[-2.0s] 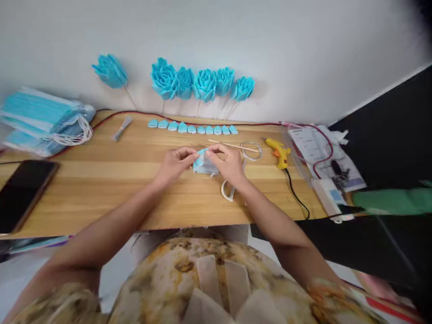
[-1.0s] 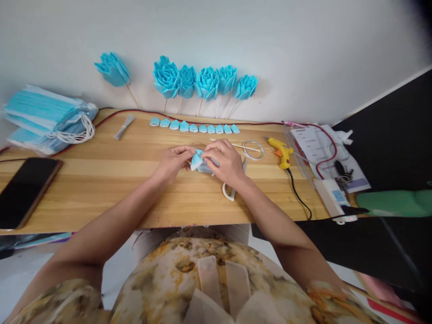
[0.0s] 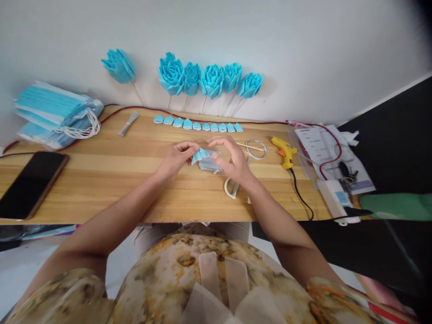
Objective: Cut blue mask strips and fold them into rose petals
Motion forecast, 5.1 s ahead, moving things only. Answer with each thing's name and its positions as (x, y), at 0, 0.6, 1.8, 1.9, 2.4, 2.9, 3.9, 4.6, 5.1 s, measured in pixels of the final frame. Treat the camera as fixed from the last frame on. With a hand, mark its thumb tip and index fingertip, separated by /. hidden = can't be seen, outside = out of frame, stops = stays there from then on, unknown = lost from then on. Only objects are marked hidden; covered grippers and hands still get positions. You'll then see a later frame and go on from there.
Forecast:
left hand: (201, 147)/(199, 152) (203, 148)/(201, 155) (204, 151)/(198, 154) (201, 148)/(197, 152) (201, 148)/(196, 152) (206, 152)/(202, 154) (207, 157)/(203, 157) (203, 151)/(203, 158) (202, 153)/(198, 155)
right hand: (211, 154)/(206, 148) (205, 159)/(208, 161) (211, 147)/(209, 154) (219, 139)/(211, 147) (202, 157)/(202, 154) (206, 154)/(210, 156) (206, 161)/(208, 162) (209, 161)/(213, 163) (216, 149)/(211, 136)

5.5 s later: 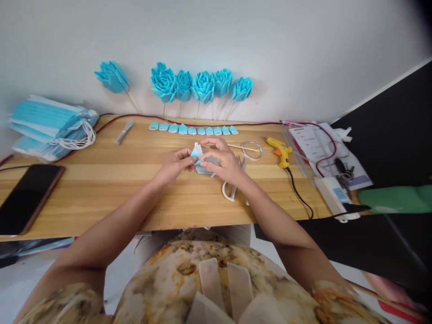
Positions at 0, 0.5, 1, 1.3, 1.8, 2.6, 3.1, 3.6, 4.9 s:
folded blue mask piece: (197, 152) (198, 154) (199, 153) (200, 156) (202, 164) (200, 162) (200, 162) (200, 161) (199, 153)
left hand: (199, 159)/(195, 162) (200, 160)/(197, 162) (202, 160)/(198, 163) (203, 162)/(196, 165) (204, 166)/(198, 168) (203, 162)/(198, 165) (203, 160)/(199, 164) (204, 162)/(197, 165) (202, 158)/(197, 159)
right hand: (200, 162)/(201, 163) (201, 160)/(203, 153) (202, 161)/(197, 153) (202, 161)/(197, 153) (203, 159)/(199, 160) (208, 157)/(196, 158) (207, 157)/(196, 157) (207, 156)/(199, 145) (205, 158)/(198, 147)

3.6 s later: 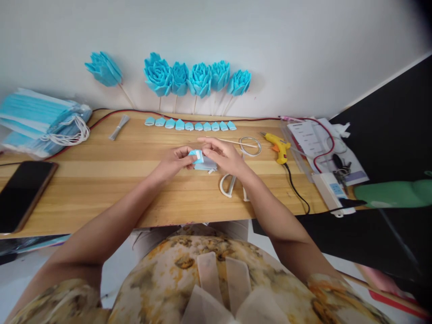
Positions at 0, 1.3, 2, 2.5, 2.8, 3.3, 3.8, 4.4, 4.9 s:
folded blue mask piece: (197, 157) (196, 149) (198, 150) (195, 150) (194, 149) (194, 147) (198, 153) (199, 158) (198, 154)
right hand: (204, 151)/(196, 141) (202, 154)/(195, 142) (204, 148)/(197, 140) (206, 149)/(199, 135) (250, 117)/(245, 112) (241, 170)/(235, 164) (213, 170)/(209, 170) (207, 195)/(204, 196) (204, 211)/(201, 198)

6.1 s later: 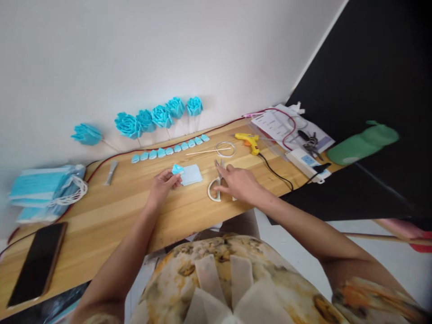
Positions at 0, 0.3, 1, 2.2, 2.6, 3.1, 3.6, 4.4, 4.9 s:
folded blue mask piece: (178, 169) (188, 174) (186, 196) stops
white-handled scissors: (222, 183) (222, 183) (222, 183) (282, 188) (269, 182) (259, 178) (248, 174) (248, 171) (255, 162)
thin roll of white tape: (225, 149) (225, 149) (225, 149) (228, 150) (228, 146) (224, 155) (225, 155) (221, 161) (221, 158)
wooden skewer: (209, 151) (209, 151) (209, 151) (209, 151) (213, 154) (219, 158) (220, 161) (223, 167) (220, 164)
left hand: (181, 174)/(180, 175) (192, 181)/(188, 184) (185, 205)/(185, 191) (221, 156)/(222, 157) (225, 145)/(222, 147) (227, 142)/(221, 144) (228, 148)/(224, 149) (227, 151)/(223, 154) (226, 152)/(220, 155)
right hand: (216, 186)/(219, 167) (200, 171)/(197, 171) (216, 196)/(220, 184) (290, 196)/(264, 184) (270, 182)/(250, 177) (261, 178)/(241, 174) (247, 171)/(231, 171) (243, 163)/(230, 168) (254, 146)/(235, 153)

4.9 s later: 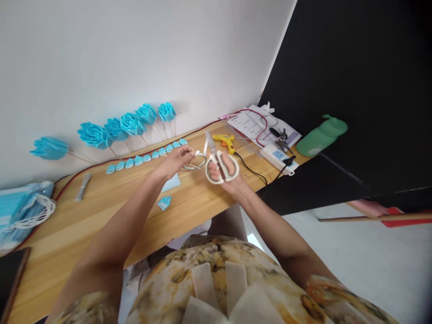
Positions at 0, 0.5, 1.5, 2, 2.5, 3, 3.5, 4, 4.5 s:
thin roll of white tape: (195, 160) (179, 152) (166, 165) (134, 180) (148, 184) (144, 181) (149, 176) (174, 156) (184, 159)
wooden skewer: (192, 167) (178, 160) (175, 178) (170, 169) (225, 156) stops
small white tape strip: hidden hidden hidden hidden hidden hidden (181, 156) (173, 165) (162, 175)
left hand: (197, 154)/(193, 157) (174, 143)/(170, 148) (154, 151)/(154, 159) (118, 174)/(118, 177) (133, 179)/(134, 181) (151, 182)/(152, 185) (147, 181)/(150, 177) (149, 179)/(148, 172) (161, 203)/(161, 207)
right hand: (221, 146)/(206, 154) (215, 165)/(217, 163) (167, 162)/(167, 164) (194, 175)/(190, 174) (238, 164)/(229, 163) (152, 178)/(159, 182) (184, 158)/(183, 159) (183, 160)/(173, 146) (173, 187)/(161, 175)

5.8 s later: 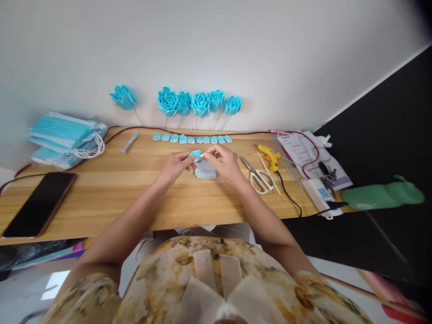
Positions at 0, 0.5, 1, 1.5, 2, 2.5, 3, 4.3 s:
folded blue mask piece: (196, 156) (197, 158) (195, 159) (199, 161) (200, 159) (202, 158) (203, 161) (202, 157)
right hand: (206, 154)/(207, 158) (203, 158)/(205, 163) (203, 156)/(207, 162) (203, 161)/(200, 147) (208, 153)/(204, 145) stops

